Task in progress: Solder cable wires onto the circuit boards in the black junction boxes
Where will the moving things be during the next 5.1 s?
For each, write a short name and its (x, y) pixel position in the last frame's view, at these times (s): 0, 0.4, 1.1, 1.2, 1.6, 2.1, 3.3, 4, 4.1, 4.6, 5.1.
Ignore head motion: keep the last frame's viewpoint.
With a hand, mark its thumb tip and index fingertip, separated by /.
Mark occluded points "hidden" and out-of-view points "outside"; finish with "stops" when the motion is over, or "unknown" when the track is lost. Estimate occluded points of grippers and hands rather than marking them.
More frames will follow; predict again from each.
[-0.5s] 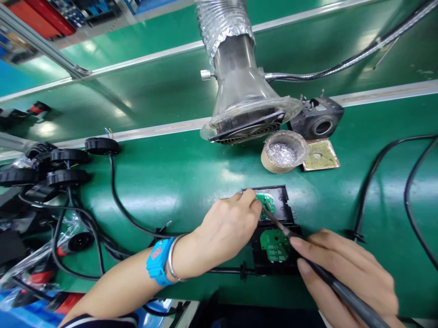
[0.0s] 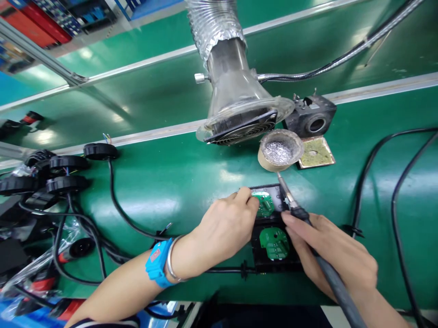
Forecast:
soldering iron: (315, 251) (309, 247) (325, 252) (348, 254) (333, 257) (331, 252) (327, 256) (315, 247) (312, 249) (339, 252) (356, 247)
black cable with round cap: (125, 217) (126, 218) (138, 210) (137, 212) (134, 215) (134, 213) (139, 211) (131, 216) (131, 216) (126, 221) (125, 224)
right hand: (294, 230)/(285, 217) (287, 224)/(281, 210) (301, 233)/(292, 215) (320, 247)/(308, 225) (313, 243)/(296, 234) (311, 241)/(293, 229) (304, 237)/(286, 230) (288, 226)/(279, 212) (288, 228)/(280, 212) (306, 232)/(296, 213) (335, 240)/(315, 240)

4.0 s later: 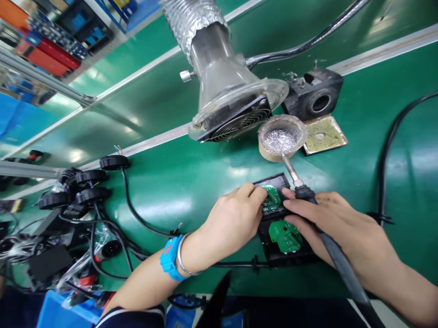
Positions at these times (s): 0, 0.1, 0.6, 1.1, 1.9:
soldering iron: (326, 239) (323, 240) (352, 243) (372, 237) (358, 229)
right hand: (296, 218)/(284, 204) (297, 219)/(285, 204) (315, 223)/(301, 204) (347, 230)/(324, 231) (326, 221)/(310, 239)

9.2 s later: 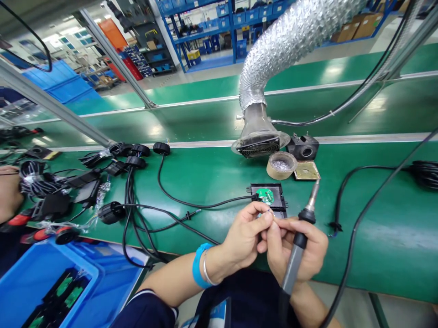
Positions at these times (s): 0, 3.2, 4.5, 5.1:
soldering iron: (299, 244) hidden (299, 240) (314, 258)
black cable with round cap: (174, 217) (163, 224) (186, 214) (187, 216)
left hand: (276, 214)/(268, 215) (267, 237)/(268, 230) (255, 226)/(257, 230) (256, 227)/(259, 233)

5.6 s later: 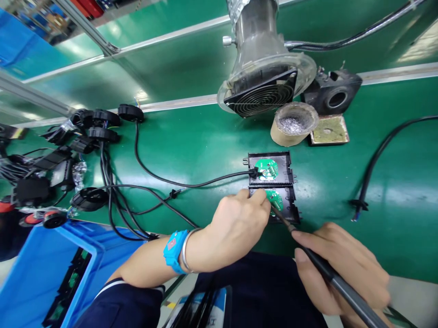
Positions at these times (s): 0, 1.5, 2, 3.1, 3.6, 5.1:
soldering iron: (325, 270) (326, 274) (339, 266) (331, 272) (318, 271) (332, 252)
right hand: (301, 250)/(295, 238) (300, 250)/(300, 242) (309, 247)/(309, 236) (301, 250)/(300, 240) (293, 248)/(289, 240) (304, 233)/(313, 217)

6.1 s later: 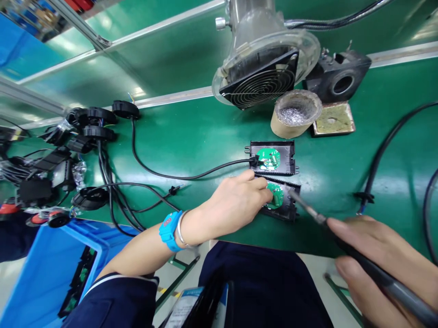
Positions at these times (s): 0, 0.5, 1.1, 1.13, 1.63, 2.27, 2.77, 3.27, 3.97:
soldering iron: (359, 258) (341, 248) (338, 251) (338, 251) (344, 255) (346, 254) (340, 259) (379, 252) outside
black junction box with circuit board: (279, 198) (280, 196) (281, 197) (281, 197) (281, 197) (281, 197) (281, 197) (282, 202) (283, 206)
black cable with round cap: (162, 198) (161, 198) (161, 197) (161, 197) (161, 197) (161, 197) (162, 199) (153, 190) (153, 190)
left hand: (262, 198)/(262, 204) (262, 198)/(260, 205) (263, 198)/(260, 206) (264, 198)/(260, 206) (266, 199)/(259, 208) (266, 198)/(258, 208) (264, 198)/(259, 208) (275, 219)/(264, 205) (294, 207)/(310, 184)
right hand: (337, 252)/(323, 226) (311, 238)/(302, 225) (312, 241)/(302, 226) (312, 241)/(301, 226) (318, 246)/(307, 232) (317, 243)/(302, 230) (315, 244)/(295, 235) unknown

